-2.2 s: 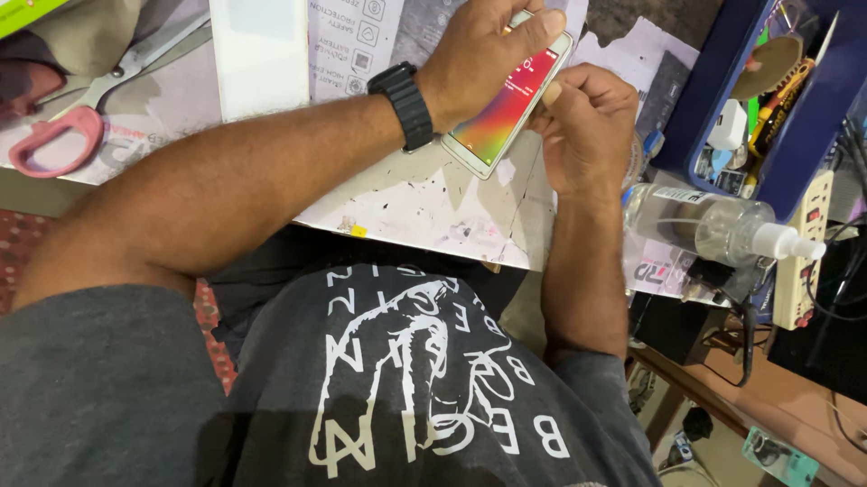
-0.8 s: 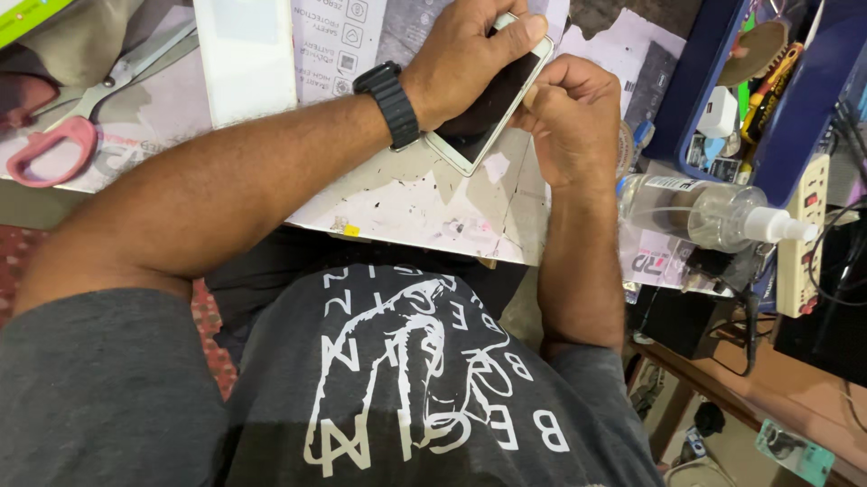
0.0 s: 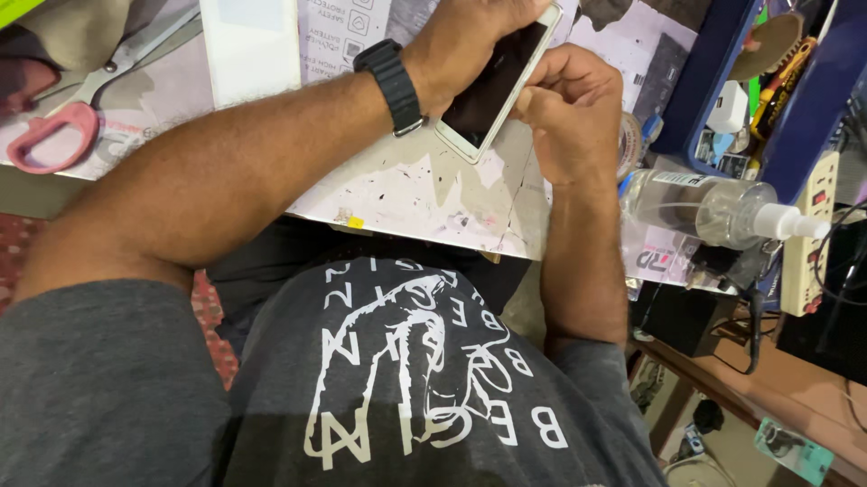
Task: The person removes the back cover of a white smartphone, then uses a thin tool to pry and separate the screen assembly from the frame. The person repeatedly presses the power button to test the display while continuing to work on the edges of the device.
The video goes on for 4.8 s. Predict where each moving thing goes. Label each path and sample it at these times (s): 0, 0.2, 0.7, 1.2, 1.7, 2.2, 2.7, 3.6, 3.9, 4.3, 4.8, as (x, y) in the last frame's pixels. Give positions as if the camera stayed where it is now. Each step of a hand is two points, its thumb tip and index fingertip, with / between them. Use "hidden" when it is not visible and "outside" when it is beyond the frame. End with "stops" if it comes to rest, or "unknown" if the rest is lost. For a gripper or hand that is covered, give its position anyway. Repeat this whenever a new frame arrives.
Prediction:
left hand: outside/(531, 29) outside/(526, 32) (534, 3)/(525, 38) (537, 6)/(518, 36) (532, 5)/(519, 36) (541, 2)/(527, 37) (546, 4)/(533, 37) (545, 9)/(533, 22) (546, 8)/(534, 19) (547, 6)/(539, 18) (553, 7)/(546, 23)
right hand: (526, 90)/(525, 79) (523, 94)/(520, 81) (525, 92)/(518, 84) (523, 91)/(516, 89) (525, 93)/(515, 89) (536, 80)/(521, 85) stops

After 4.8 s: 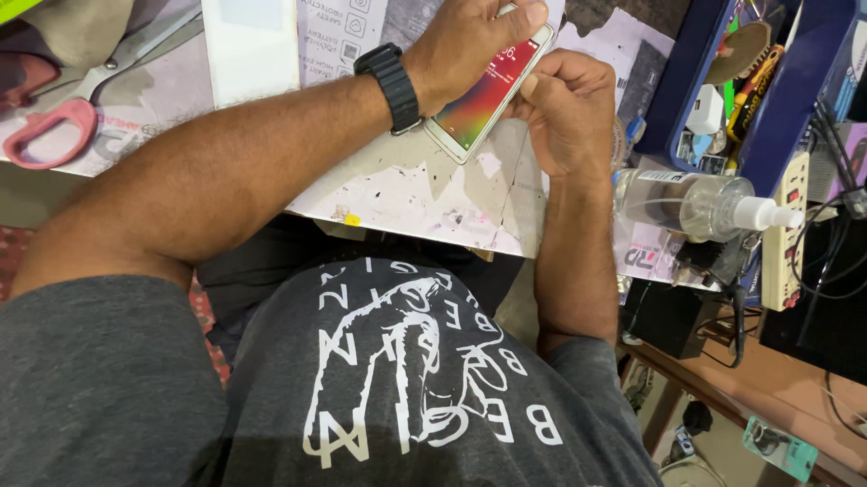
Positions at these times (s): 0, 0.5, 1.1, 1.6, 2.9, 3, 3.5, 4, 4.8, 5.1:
white smartphone: (490, 85) (491, 88) (487, 89) (486, 93) (484, 42) (487, 40) (505, 38) (511, 58) (502, 79) (501, 81)
left hand: (543, 11)/(535, 27) (543, 16)/(530, 31) (542, 14)/(529, 34) (541, 20)/(527, 53) outside outside outside outside/(539, 4) (539, 2)/(527, 25) (539, 9)/(528, 30)
right hand: (527, 75)/(519, 82) (530, 72)/(522, 84) (527, 78)/(519, 86) (541, 74)/(531, 81) (500, 104)/(498, 58) (506, 97)/(501, 56) (522, 92)/(516, 53) (541, 98)/(521, 67) (534, 89)/(528, 88) (530, 91)/(527, 91)

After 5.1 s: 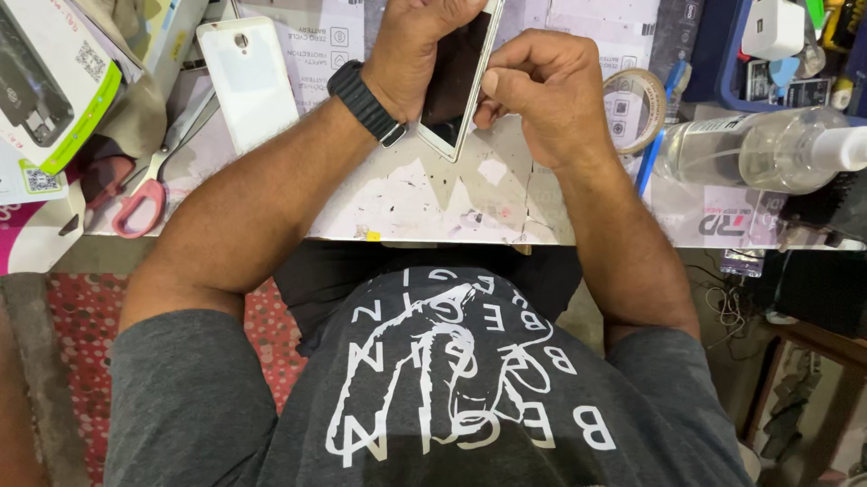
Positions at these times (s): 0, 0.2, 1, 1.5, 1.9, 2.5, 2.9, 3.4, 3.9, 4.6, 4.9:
white smartphone: (458, 73) (458, 76) (460, 76) (457, 71) (450, 63) (450, 70) (444, 78) (441, 78) (440, 83) (443, 91) (447, 93)
left hand: outside/(475, 14) outside/(476, 14) (478, 1)/(480, 29) outside/(472, 11) outside/(458, 7) outside/(489, 32) outside/(486, 23) (430, 2)/(487, 43) outside/(476, 15) (452, 13)/(458, 18) (463, 20)/(460, 26)
right hand: (488, 74)/(486, 76) (489, 77)/(485, 78) (489, 76)/(487, 80) (495, 67)/(482, 65) (468, 98)/(461, 56) (477, 43)/(458, 45) (514, 26)/(467, 55) (498, 38)/(461, 54) (499, 56)/(473, 67) (480, 73)/(466, 79) (486, 72)/(471, 81)

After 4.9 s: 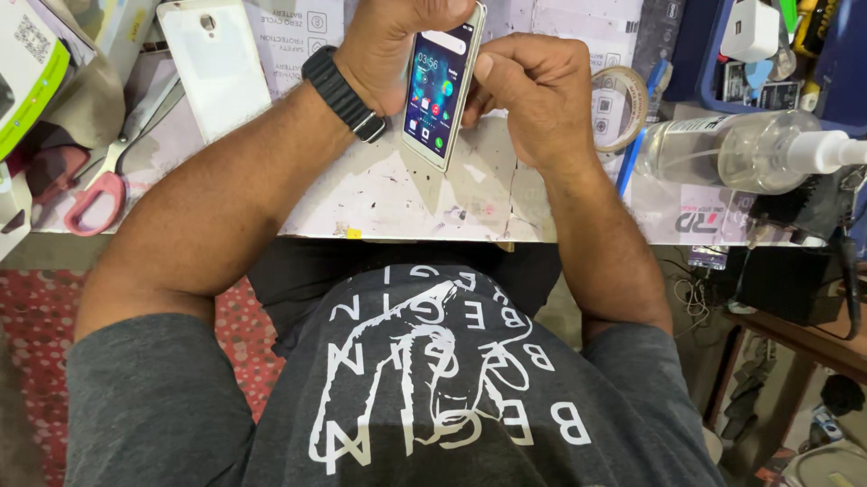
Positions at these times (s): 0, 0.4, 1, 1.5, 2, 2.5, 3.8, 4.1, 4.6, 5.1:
white smartphone: (442, 82) (442, 82) (441, 83) (442, 80) (440, 78) (444, 78) (426, 95) (424, 98) (425, 96) (438, 93)
left hand: (461, 4)/(456, 10) (463, 4)/(462, 9) (473, 5)/(479, 20) outside/(470, 17) outside/(470, 14) outside/(469, 13) (447, 16)/(454, 39) (447, 4)/(453, 37) (450, 8)/(455, 35) (468, 14)/(464, 29)
right hand: (484, 61)/(467, 70) (486, 61)/(469, 70) (486, 54)/(470, 65) (487, 45)/(478, 65) (485, 41)/(470, 60) (491, 43)/(476, 57) (475, 47)/(469, 57) (473, 46)/(463, 57) (470, 49)/(465, 56) (488, 42)/(482, 50)

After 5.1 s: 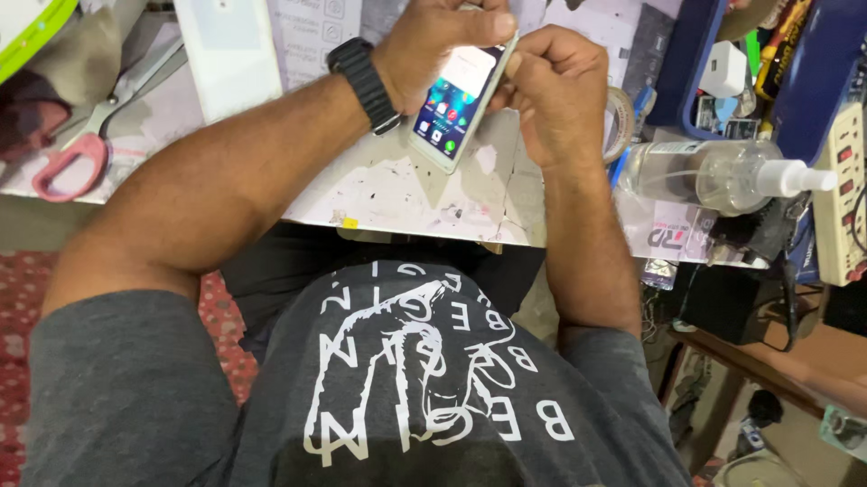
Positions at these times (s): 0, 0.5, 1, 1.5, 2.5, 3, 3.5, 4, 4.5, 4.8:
white smartphone: (462, 95) (461, 91) (464, 93) (466, 78) (487, 44) (500, 38) (512, 2) (544, 33) (467, 72) (432, 78)
white phone back cover: (232, 51) (232, 51) (232, 51) (232, 51) (232, 51) (232, 51) (245, 37) (258, 22) (314, 80) (341, 87)
left hand: (509, 24)/(496, 38) (509, 22)/(499, 42) (513, 23)/(498, 47) (504, 5)/(500, 18) outside (526, 4)/(525, 2) (284, 72)/(223, 9) (268, 27)/outside (311, 55)/outside (275, 17)/(389, 31)
right hand: (512, 54)/(506, 60) (515, 48)/(510, 59) (518, 49)/(513, 59) (546, 52)/(498, 53) (541, 42)/(459, 53) (558, 34)/(479, 37) (570, 7)/outside (608, 33)/(516, 29) (521, 85)/(436, 64) (441, 122)/(437, 26)

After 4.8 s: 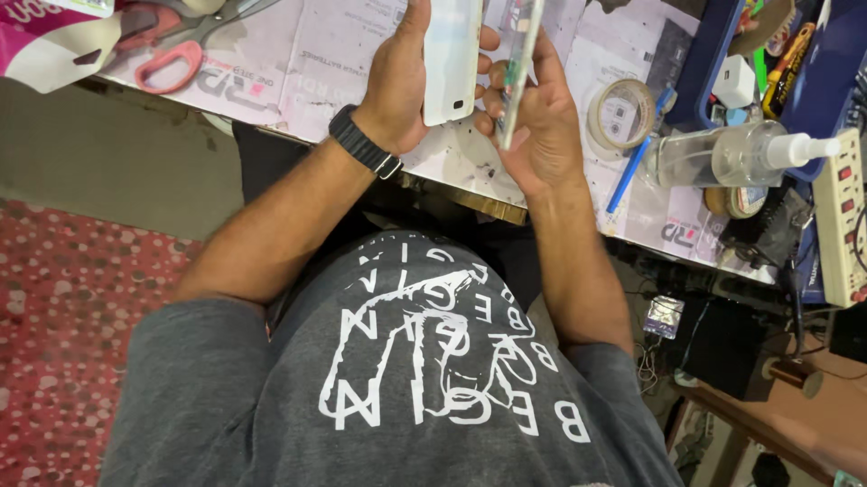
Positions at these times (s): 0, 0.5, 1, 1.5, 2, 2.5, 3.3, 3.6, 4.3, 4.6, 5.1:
white smartphone: (519, 65) (515, 63) (529, 71) (539, 78) (526, 81) (564, 87) (512, 70) (494, 71) (480, 61) (484, 62) (470, 64)
white phone back cover: (451, 54) (490, 71) (486, 69) (470, 61) (478, 77) (474, 66) (470, 79) (473, 82) hidden hidden hidden
left hand: outside/(485, 28) (479, 44)/(510, 17) (470, 31)/(506, 16) (437, 6)/(503, 29) (471, 33)/(514, 43) (459, 31)/(493, 28) (469, 39)/(502, 26) (471, 40)/(507, 32) (441, 14)/(498, 14) (445, 16)/(502, 18) (426, 5)/(445, 27)
right hand: (527, 96)/(525, 28) (503, 91)/(550, 12) (539, 87)/(551, 21) (573, 71)/(511, 41) (555, 56)/(524, 47) (605, 88)/(521, 44) (530, 62)/(510, 45) (491, 52)/(503, 24) (443, 124)/(516, 50) (451, 118)/(501, 57) (467, 118)/(481, 85)

